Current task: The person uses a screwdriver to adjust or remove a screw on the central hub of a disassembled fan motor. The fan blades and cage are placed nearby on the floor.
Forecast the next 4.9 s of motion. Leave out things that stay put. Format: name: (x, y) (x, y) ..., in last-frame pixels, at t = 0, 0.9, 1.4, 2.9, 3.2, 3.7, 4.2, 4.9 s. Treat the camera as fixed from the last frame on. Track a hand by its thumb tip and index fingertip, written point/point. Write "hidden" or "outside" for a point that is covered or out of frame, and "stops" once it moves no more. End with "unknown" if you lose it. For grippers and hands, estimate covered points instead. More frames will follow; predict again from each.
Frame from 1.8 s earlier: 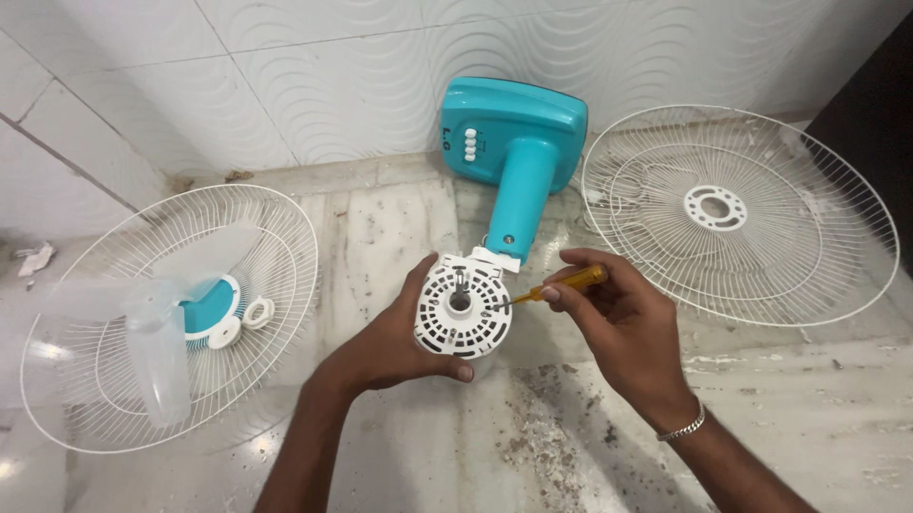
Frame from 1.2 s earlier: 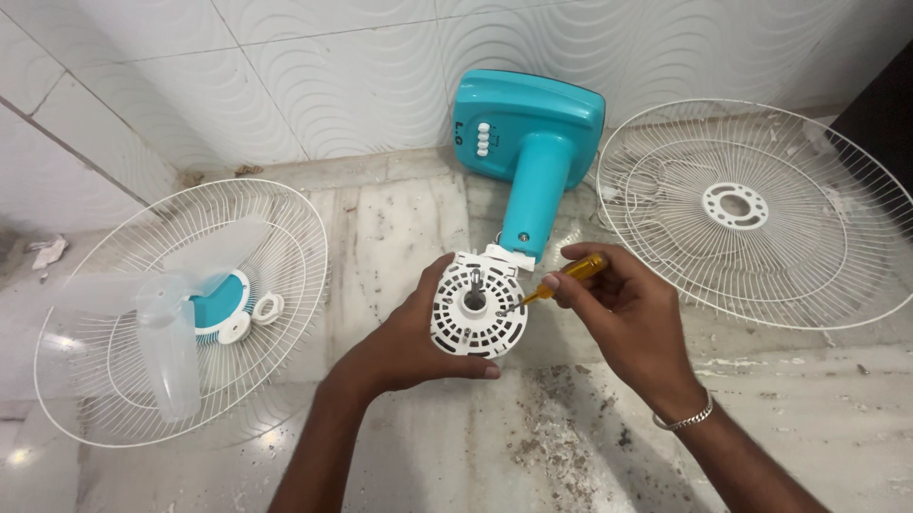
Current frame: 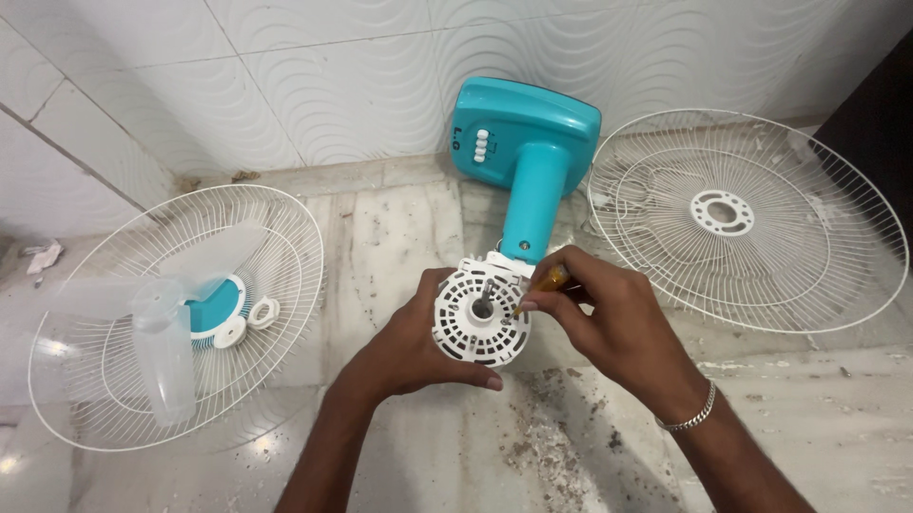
yellow-handled screwdriver: (542, 288) (545, 280) (539, 285) (549, 276) (548, 276) (546, 278) (526, 284) (552, 265)
left hand: (499, 383)/(461, 275) (476, 378)/(445, 260) (477, 385)/(447, 261) stops
right hand: (531, 303)/(543, 290) (540, 286)/(547, 267) (531, 298)/(539, 269) (540, 276)/(560, 247) (538, 275)/(565, 254) (534, 278)/(566, 254) (524, 294)/(527, 260) (548, 262)/(566, 241)

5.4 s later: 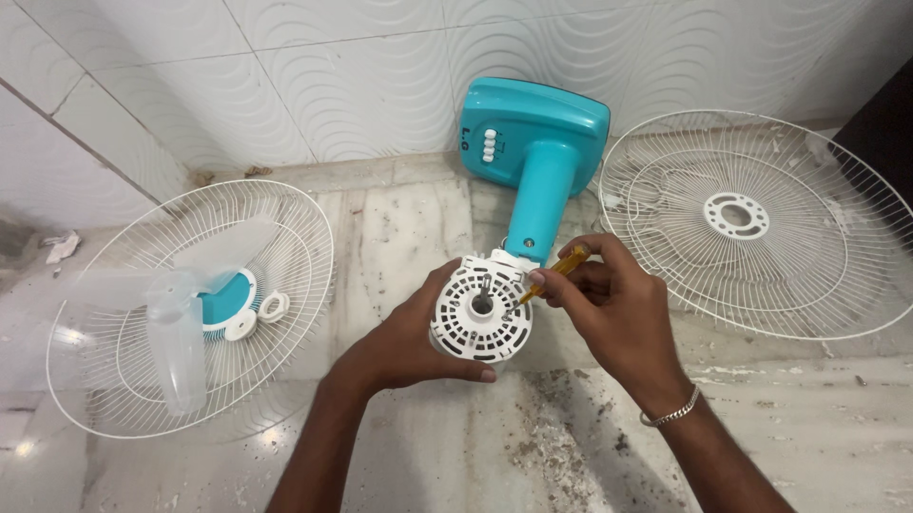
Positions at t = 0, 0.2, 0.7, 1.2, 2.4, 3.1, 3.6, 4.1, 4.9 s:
yellow-handled screwdriver: (552, 276) (552, 277) (538, 292) (580, 266) (539, 289) (549, 277) (558, 271) (566, 268) (620, 298)
teal fan body with white motor housing: (524, 224) (524, 224) (522, 225) (525, 224) (526, 223) (526, 219) (524, 219) (526, 222) (541, 213)
left hand: (491, 380)/(461, 260) (493, 381)/(462, 260) (491, 380)/(461, 260) (491, 380)/(462, 260) (492, 380)/(463, 261) (491, 376)/(464, 258) (490, 376)/(466, 259) (493, 376)/(472, 260) (529, 362)/(489, 257)
right hand: (544, 279)/(562, 255) (545, 282)/(564, 255) (549, 299)/(536, 275) (586, 266)/(589, 242) (524, 298)/(537, 270) (536, 287)/(551, 262) (552, 276)/(568, 251) (557, 271)/(577, 246) (617, 305)/(633, 279)

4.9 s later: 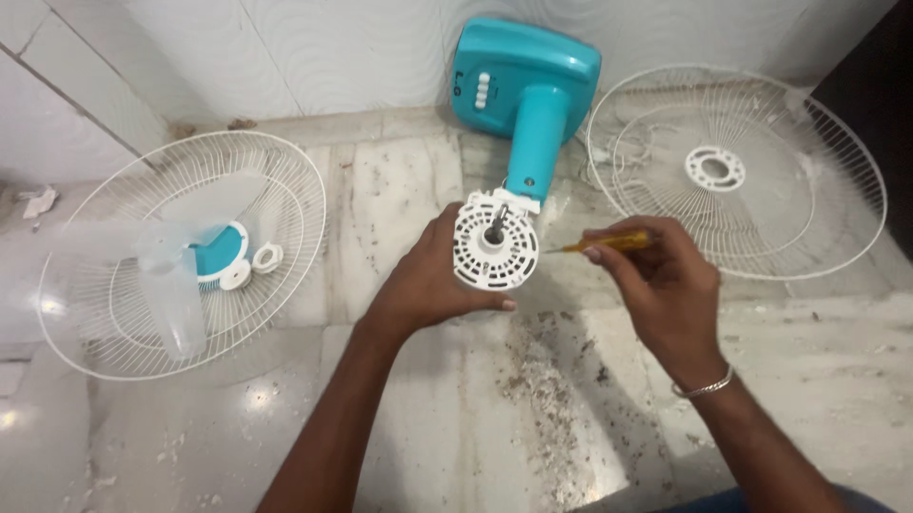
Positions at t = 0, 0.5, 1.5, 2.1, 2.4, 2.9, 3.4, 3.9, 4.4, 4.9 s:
yellow-handled screwdriver: (598, 244) (585, 240) (560, 233) (582, 234) (581, 228) (570, 231) (551, 221) (565, 224) (573, 224) (570, 230)
right hand: (594, 250)/(610, 225) (580, 246)/(593, 225) (581, 227)/(572, 217) (587, 237)/(598, 210) (578, 234)/(593, 201) (569, 241)/(576, 206) (558, 222)/(552, 203) (570, 237)/(553, 225) (572, 226)/(585, 208) (566, 234)/(582, 219)

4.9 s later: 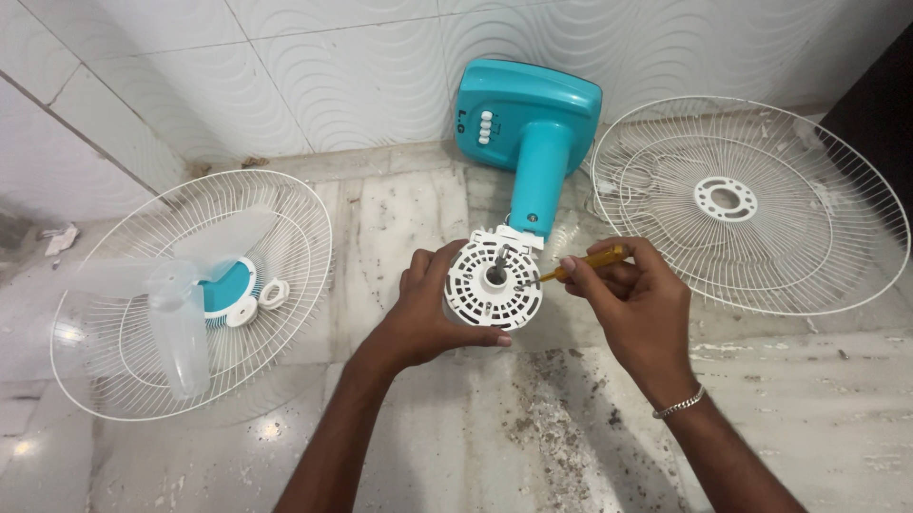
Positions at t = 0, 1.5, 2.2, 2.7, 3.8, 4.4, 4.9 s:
yellow-handled screwdriver: (578, 265) (582, 250) (572, 256) (556, 256) (574, 250) (565, 256) (552, 267)
right hand: (574, 269)/(590, 253) (576, 254)/(588, 232) (560, 261)/(578, 245) (545, 266)/(563, 246) (570, 251)/(582, 234) (551, 258)/(572, 250) (552, 272)/(545, 260)

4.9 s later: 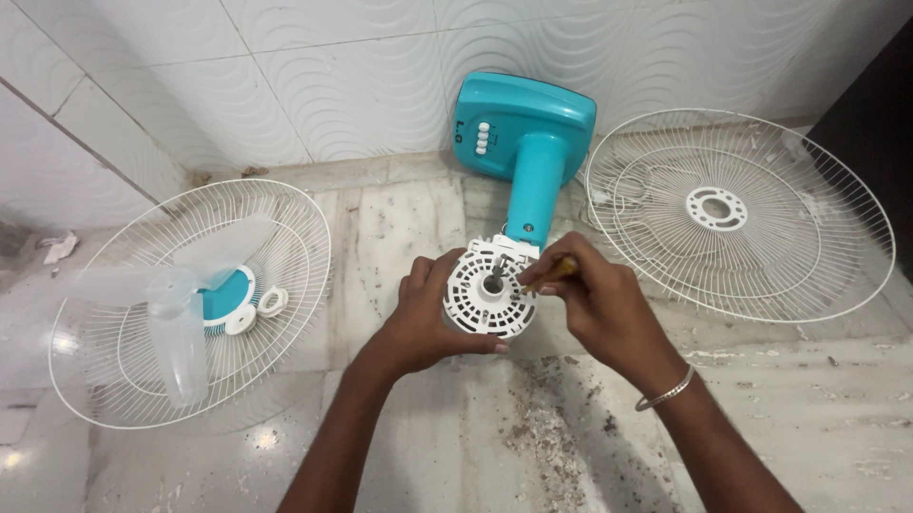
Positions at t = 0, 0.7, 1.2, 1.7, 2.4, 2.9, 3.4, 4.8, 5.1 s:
yellow-handled screwdriver: (551, 274) (569, 257) (563, 263) (557, 273) (560, 259) (560, 260) (544, 275) (556, 259) (543, 271)
right hand: (551, 279)/(544, 267) (559, 261)/(571, 245) (557, 265)/(561, 249) (555, 279)/(547, 271) (558, 261)/(567, 243) (546, 262)/(565, 252) (538, 283)/(535, 264) (543, 266)/(556, 254) (537, 279)/(537, 262)

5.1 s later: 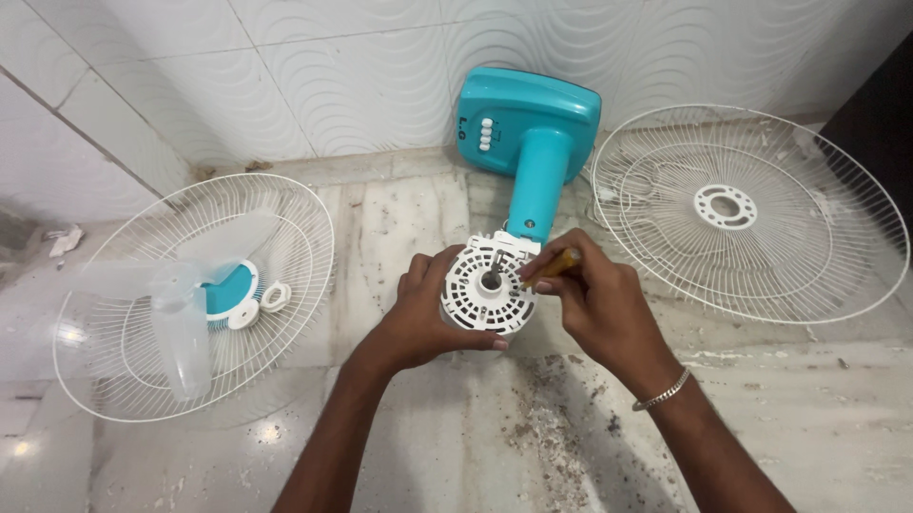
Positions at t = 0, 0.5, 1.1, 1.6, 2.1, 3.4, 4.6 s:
yellow-handled screwdriver: (551, 269) (582, 246) (567, 257) (558, 257) (569, 257) stops
right hand: (544, 277)/(544, 260) (581, 249)/(595, 211) (559, 258)/(583, 235) (547, 265)/(570, 238) (563, 262)/(569, 240) stops

